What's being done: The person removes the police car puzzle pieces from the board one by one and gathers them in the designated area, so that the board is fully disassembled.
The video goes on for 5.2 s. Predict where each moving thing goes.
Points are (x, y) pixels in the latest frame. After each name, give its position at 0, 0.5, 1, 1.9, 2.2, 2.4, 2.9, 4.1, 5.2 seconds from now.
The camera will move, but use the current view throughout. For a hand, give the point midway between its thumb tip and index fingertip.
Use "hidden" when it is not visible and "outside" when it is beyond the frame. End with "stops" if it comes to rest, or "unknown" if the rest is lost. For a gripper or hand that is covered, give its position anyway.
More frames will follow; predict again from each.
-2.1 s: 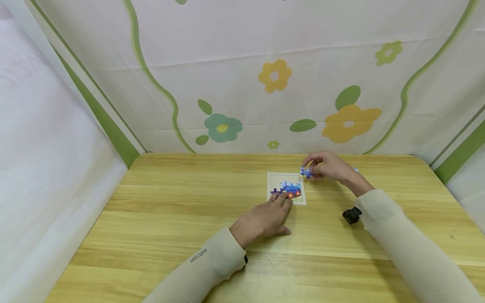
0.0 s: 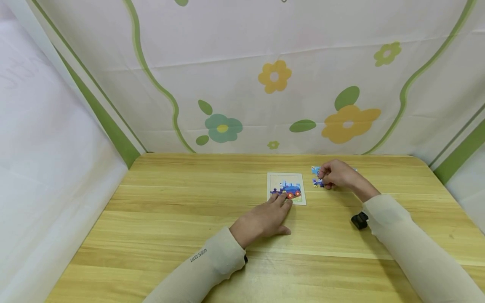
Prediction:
right hand: (323, 182) (324, 182) (324, 182) (295, 180) (290, 182) stops

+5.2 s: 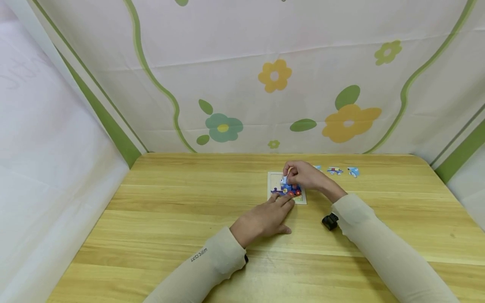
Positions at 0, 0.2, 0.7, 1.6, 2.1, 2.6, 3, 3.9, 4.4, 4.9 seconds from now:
blue puzzle piece with car window: (286, 183) (288, 182) (296, 179) (330, 180) (340, 183) stops
right hand: (288, 180) (289, 178) (298, 176) (332, 175) (342, 178) stops

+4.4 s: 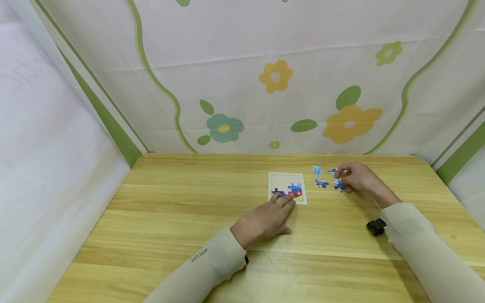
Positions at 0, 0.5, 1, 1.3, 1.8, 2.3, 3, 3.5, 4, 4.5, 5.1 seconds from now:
right hand: (340, 181) (341, 181) (334, 178) (320, 177) (302, 181) (298, 182) (296, 184) (297, 184) (297, 184) (297, 183) (302, 180)

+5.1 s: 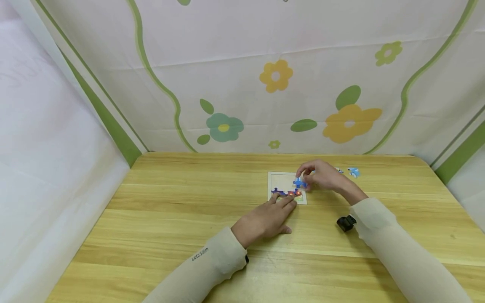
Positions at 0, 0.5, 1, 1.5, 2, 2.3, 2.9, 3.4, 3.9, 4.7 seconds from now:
blue puzzle piece with car hood: (300, 183) (313, 180) (331, 180) (349, 181) (354, 182) (357, 184) (356, 185) (357, 185) (358, 186) hidden
right hand: (302, 179) (315, 176) (336, 176) (354, 178) (361, 182) (362, 183) stops

